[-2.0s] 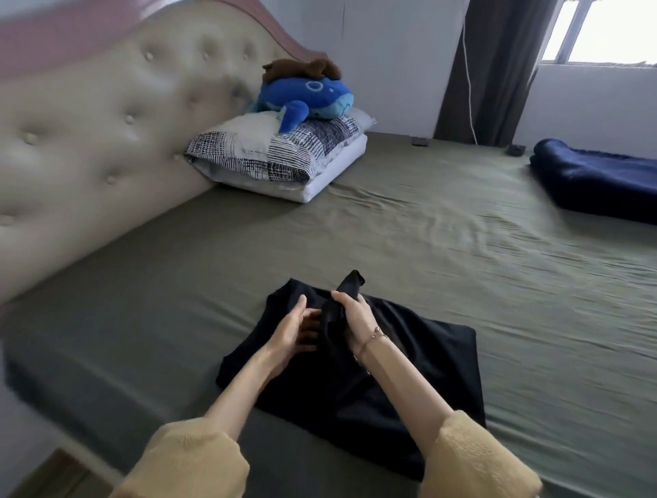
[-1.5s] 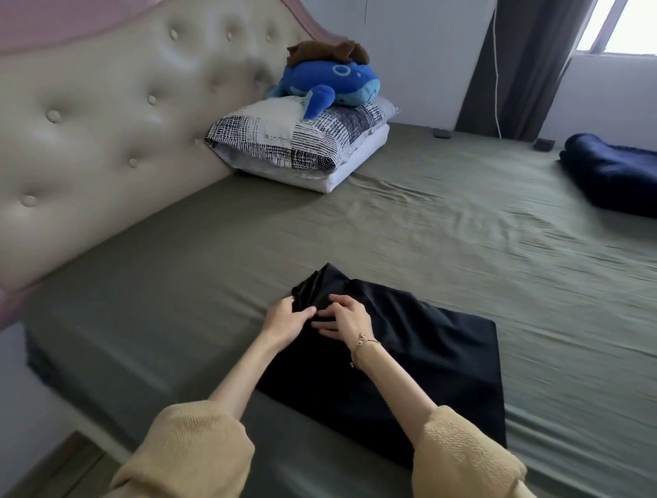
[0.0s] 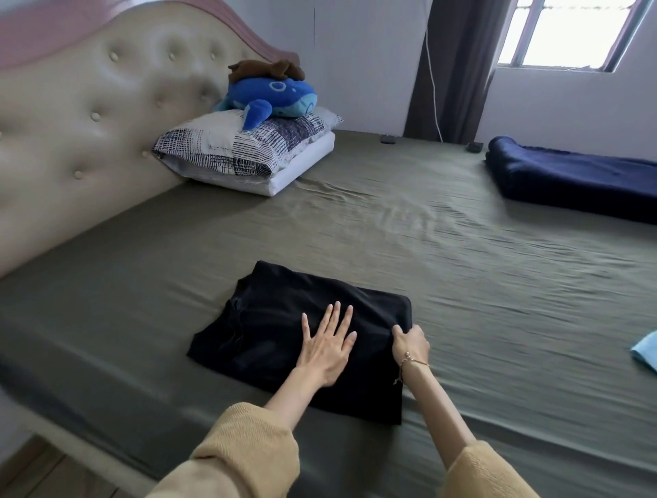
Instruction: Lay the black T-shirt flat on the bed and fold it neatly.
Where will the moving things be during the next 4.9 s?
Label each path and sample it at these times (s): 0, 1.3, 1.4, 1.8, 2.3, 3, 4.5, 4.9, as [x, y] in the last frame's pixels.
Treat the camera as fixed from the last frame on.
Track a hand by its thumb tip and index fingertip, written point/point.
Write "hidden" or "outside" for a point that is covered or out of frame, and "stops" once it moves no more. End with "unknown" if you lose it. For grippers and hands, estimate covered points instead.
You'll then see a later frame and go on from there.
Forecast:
black T-shirt: [308, 339] [351, 358] [348, 358] [347, 354] [353, 349] [382, 282] [282, 329] [187, 300]
left hand: [353, 329]/[348, 301] [326, 302]/[342, 317] [327, 298]/[334, 314] [317, 304]/[310, 305] [341, 299]/[339, 308] [332, 288]/[340, 278] [242, 325]/[248, 316] [135, 291]/[143, 289]
right hand: [400, 326]/[404, 334] [329, 307]/[347, 304] [323, 308]/[341, 302] [381, 313]/[397, 306] [376, 301]/[372, 310] [414, 298]/[413, 282] [312, 307]/[307, 309] [216, 274]/[217, 275]

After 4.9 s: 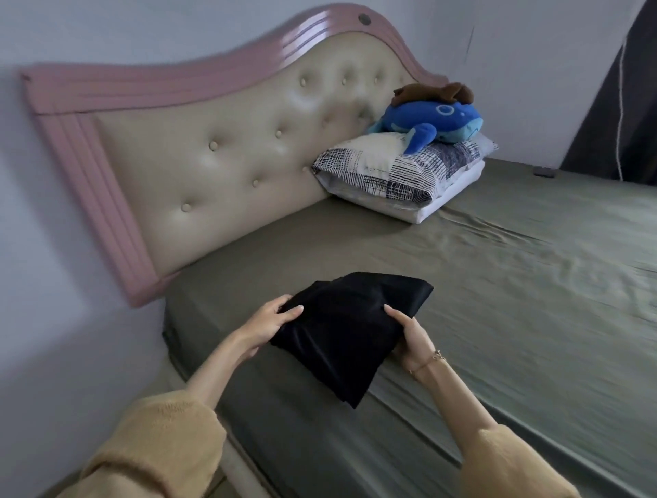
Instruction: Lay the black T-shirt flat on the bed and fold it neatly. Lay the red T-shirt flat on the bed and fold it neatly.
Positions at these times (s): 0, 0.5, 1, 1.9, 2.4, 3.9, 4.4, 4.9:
black T-shirt: [347, 329] [336, 342] [334, 333] stops
left hand: [303, 308]/[306, 306] [302, 315]/[290, 304] [358, 343]/[339, 316] outside unknown
right hand: [380, 308]/[374, 307] [380, 322]/[401, 304] [382, 338]/[392, 316] unknown

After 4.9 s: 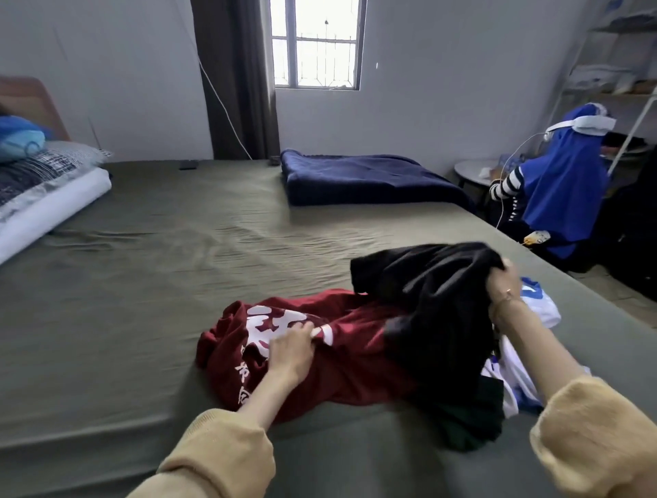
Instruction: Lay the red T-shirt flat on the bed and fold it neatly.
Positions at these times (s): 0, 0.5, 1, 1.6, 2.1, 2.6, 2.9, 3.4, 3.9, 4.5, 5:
red T-shirt with white lettering: [303, 349] [248, 331] [213, 339] [195, 385] [174, 393] [173, 416] [180, 391] [118, 365] [90, 435] [101, 426] [131, 333]
crumpled black garment: [441, 303] [446, 288] stops
left hand: [313, 332]/[311, 325] [174, 303]/[176, 315] [193, 264]/[214, 280] [205, 409]/[188, 349] [131, 362]/[136, 334] [216, 360]/[217, 339] [156, 373]/[148, 349] [20, 305]/[26, 286] [142, 345]/[153, 351] [134, 283]/[142, 291] [2, 190]/[36, 190]
right hand: [487, 264]/[474, 259] [440, 290]/[465, 268] [283, 315]/[277, 309] [264, 376]/[264, 342] [244, 377]/[243, 351] [204, 348]/[211, 333] [271, 303]/[261, 296] [299, 267]/[289, 249] [193, 296]/[169, 262] [169, 386]/[178, 355] [234, 283]/[246, 258]

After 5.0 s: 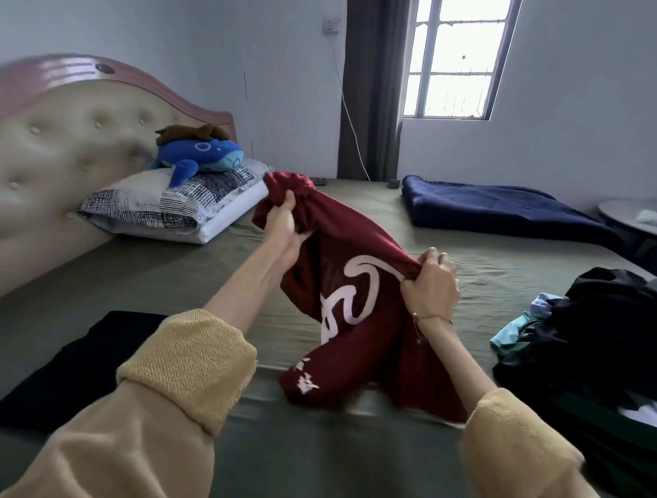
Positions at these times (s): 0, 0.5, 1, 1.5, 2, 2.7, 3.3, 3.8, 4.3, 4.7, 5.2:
red T-shirt with white lettering: [359, 298] [333, 340] [361, 204] [357, 316] [349, 317] [352, 331] [356, 330] [362, 338] [360, 336] [352, 333] [343, 335]
left hand: [291, 193]/[298, 194] [266, 273]/[272, 274] [269, 155]/[281, 152] [267, 328]/[267, 341] [222, 338]/[235, 354] [310, 377]/[300, 378] [370, 377]/[371, 379] [357, 385]/[359, 389] [221, 371]/[225, 370] [213, 353]/[209, 356] [210, 336]/[217, 359]
right hand: [413, 279]/[422, 262] [407, 303]/[383, 315] [460, 168]/[452, 159] [420, 343]/[428, 343] [465, 363]/[472, 349] [456, 389]/[476, 396] [479, 395]/[504, 398] [503, 429]/[503, 413] [346, 397]/[345, 382] [258, 378]/[266, 366] [231, 365]/[251, 354]

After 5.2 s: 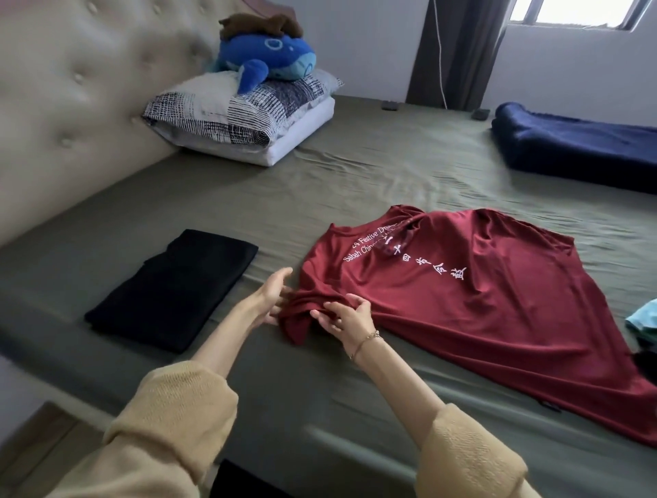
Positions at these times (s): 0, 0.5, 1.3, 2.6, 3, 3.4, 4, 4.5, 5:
red T-shirt with white lettering: [457, 293] [454, 296] [446, 307] [403, 260] [377, 247] [380, 244] [404, 243] [418, 255] [417, 241]
left hand: [298, 272]/[303, 297] [276, 279]/[272, 290] [263, 326]/[256, 319] [289, 249]/[288, 251] [272, 244]/[274, 243] [304, 216]/[286, 228] [346, 214]/[352, 208] [348, 239]/[358, 232] [369, 216]/[366, 221]
right hand: [323, 306]/[341, 297] [336, 348]/[330, 336] [360, 335]/[369, 348] [362, 192]/[361, 193] [330, 190]/[329, 192] [352, 198]/[352, 197] [385, 198]/[392, 203] [390, 217]/[395, 222] [399, 186]/[396, 189]

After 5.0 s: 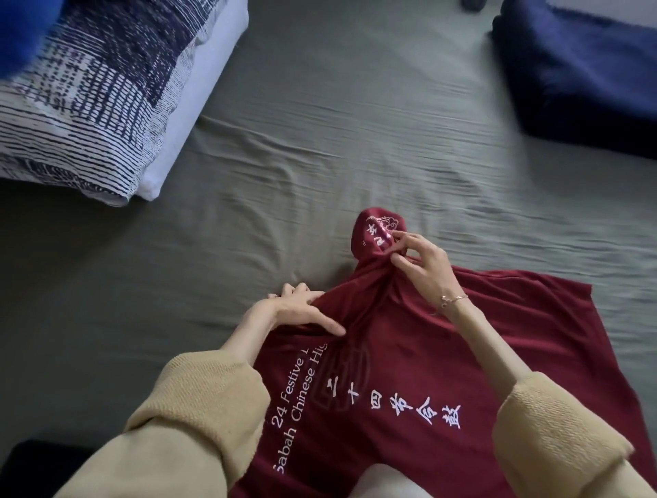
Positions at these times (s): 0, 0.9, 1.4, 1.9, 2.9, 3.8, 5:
red T-shirt with white lettering: [431, 390] [394, 357] [398, 355] [390, 348] [376, 324] [408, 345] [451, 346]
left hand: [349, 333]/[338, 302] [275, 255]/[263, 264] [269, 239]/[248, 245] [300, 208]/[282, 206] [309, 180]/[311, 199] [342, 207]/[326, 183] [474, 244]/[465, 253]
right hand: [390, 255]/[385, 257] [362, 226]/[398, 210] [383, 247]/[387, 236] [356, 229]/[371, 231] [368, 182]/[372, 183] [464, 247]/[459, 241] [572, 260]/[575, 255]

